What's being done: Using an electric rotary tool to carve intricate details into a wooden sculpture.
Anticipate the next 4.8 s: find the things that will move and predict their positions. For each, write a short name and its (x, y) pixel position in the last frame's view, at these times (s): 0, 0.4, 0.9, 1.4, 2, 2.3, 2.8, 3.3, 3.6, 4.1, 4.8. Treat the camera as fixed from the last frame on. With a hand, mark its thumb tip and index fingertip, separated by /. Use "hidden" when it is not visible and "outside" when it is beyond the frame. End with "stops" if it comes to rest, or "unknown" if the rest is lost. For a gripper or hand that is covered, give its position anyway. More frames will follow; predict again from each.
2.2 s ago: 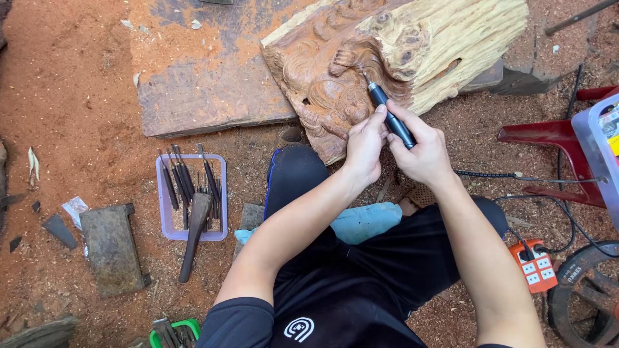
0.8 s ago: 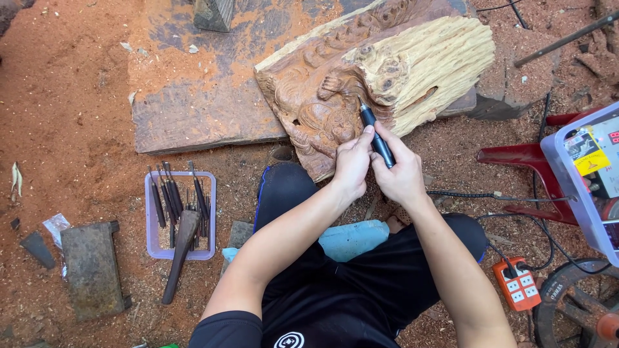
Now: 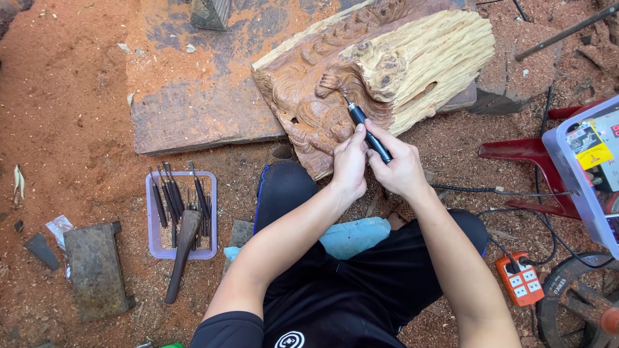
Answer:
left hand: (362, 126)/(372, 136) (367, 127)/(375, 137) (365, 126)/(373, 138) (373, 124)/(378, 139) (370, 126)/(377, 131) (371, 125)/(378, 133) (374, 125)/(379, 139) (374, 119)/(374, 138) (369, 121)/(373, 141) (367, 124)/(373, 144) (368, 127)/(374, 141)

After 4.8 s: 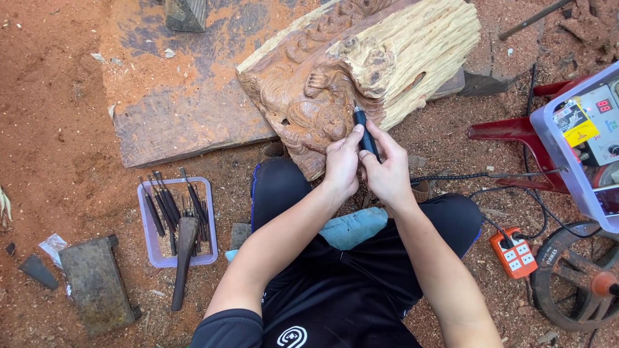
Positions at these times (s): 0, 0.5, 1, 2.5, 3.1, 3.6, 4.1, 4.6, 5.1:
black rotary carving tool: (366, 134) (362, 131) (362, 131) (365, 136) (366, 137) (370, 140) (371, 141) (373, 143) (375, 149)
left hand: (360, 125)/(367, 138) (358, 121)/(365, 140) (358, 120)/(365, 136) (362, 126)/(366, 140) (366, 128)/(370, 141) (368, 132)/(372, 143) (373, 132)/(378, 144) (375, 139)/(379, 141) (378, 140)/(381, 145)
right hand: (362, 150)/(365, 119) (361, 146)/(362, 115) (361, 148)/(362, 116) (361, 151)/(364, 122) (363, 153)/(367, 121) (366, 155)/(369, 125) (369, 157)/(372, 126) (371, 160)/(374, 129) (372, 169)/(375, 134)

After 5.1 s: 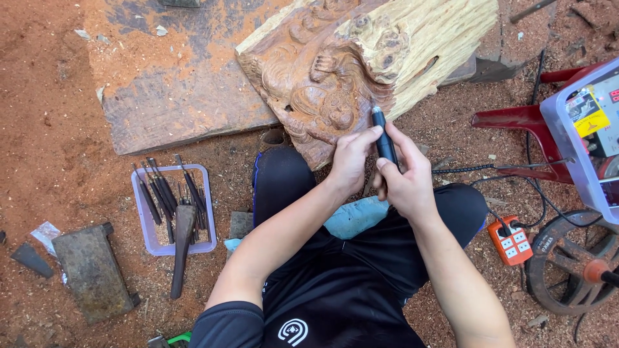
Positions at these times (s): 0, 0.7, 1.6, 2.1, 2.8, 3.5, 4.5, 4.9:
black rotary carving tool: (384, 138) (371, 117) (381, 130) (386, 133) (394, 137) (366, 123) stops
left hand: (387, 129)/(390, 135) (365, 105)/(375, 125) (382, 120)/(389, 131) (387, 126)/(391, 129) (392, 129)/(399, 132) (362, 109)/(372, 121) (364, 112)/(371, 123) (364, 114)/(371, 126)
right hand: (380, 160)/(385, 122) (372, 136)/(372, 103) (378, 149)/(381, 114) (383, 152)/(387, 118) (392, 156)/(396, 120) (368, 142)/(368, 110) (370, 139)/(373, 107) (370, 141)/(375, 108)

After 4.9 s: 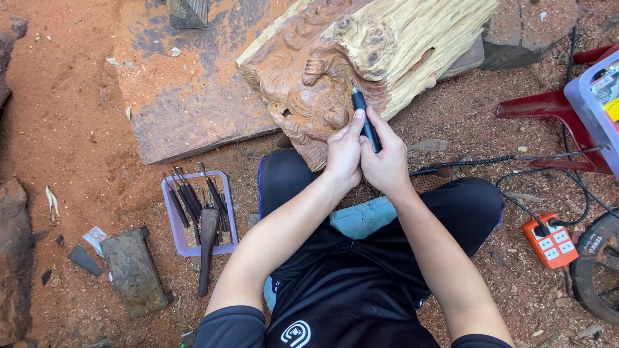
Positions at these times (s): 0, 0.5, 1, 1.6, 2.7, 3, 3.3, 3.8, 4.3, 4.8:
black rotary carving tool: (367, 120) (360, 118) (365, 116) (366, 125) (366, 125) (367, 129) (372, 133) (375, 135) (387, 139) (384, 139)
left hand: (362, 112)/(370, 124) (355, 117)/(360, 130) (360, 115)/(365, 127) (365, 116)/(370, 130) (363, 119)/(369, 132) (364, 122)/(370, 132) (371, 130)/(377, 139) (375, 135)/(380, 142) (385, 136)/(392, 139) (380, 126)/(387, 131)
right hand: (364, 138)/(367, 105) (363, 136)/(360, 105) (365, 133)/(366, 103) (363, 141)/(368, 110) (362, 140)/(368, 111) (364, 144)/(370, 114) (369, 149)/(375, 119) (372, 152)/(378, 121) (385, 156)/(392, 126) (386, 158)/(382, 125)

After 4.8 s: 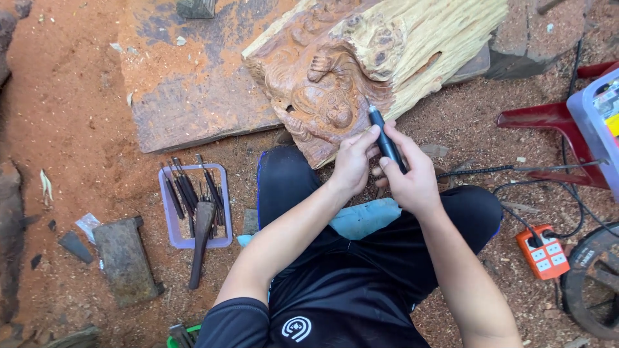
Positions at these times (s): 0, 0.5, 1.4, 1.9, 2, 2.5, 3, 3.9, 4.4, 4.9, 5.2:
black rotary carving tool: (386, 139) (371, 122) (386, 130) (393, 131) (395, 131) (400, 133) (410, 141) (356, 108) (358, 104) (364, 111) (368, 111)
left hand: (382, 126)/(389, 132) (368, 106)/(376, 114) (384, 120)/(388, 126) (392, 120)/(397, 128) (395, 120)/(400, 126) (398, 120)/(403, 122) (410, 130)/(415, 133) (355, 107)/(363, 100) (357, 103)/(365, 96) (367, 109)/(373, 101) (370, 109)/(376, 105)
right hand: (386, 158)/(384, 125) (370, 140)/(371, 107) (383, 148)/(384, 116) (395, 150)/(394, 118) (395, 151)/(394, 118) (403, 152)/(401, 120) (409, 164)/(412, 131) (361, 126)/(358, 98) (359, 123)/(354, 93) (359, 133)/(353, 104) (373, 129)/(368, 98)

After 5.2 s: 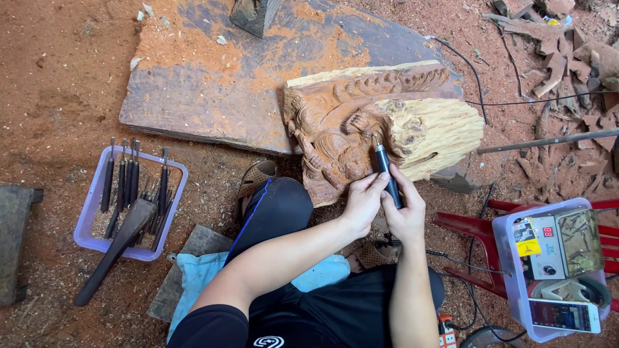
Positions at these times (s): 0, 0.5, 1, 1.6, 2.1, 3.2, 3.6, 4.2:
black rotary carving tool: (387, 175) (387, 183) (386, 166) (387, 168) (401, 215) (377, 171) stops
left hand: (389, 174)/(394, 173) (389, 176)/(394, 176) (386, 160)/(394, 158) (387, 162)/(396, 161) (407, 213)/(411, 218) (377, 159)/(380, 172) stops
right hand: (385, 191)/(393, 165) (385, 201)/(396, 175) (390, 184)/(382, 161) (391, 185)/(385, 161) (391, 236)/(413, 207) (375, 189)/(377, 159) stops

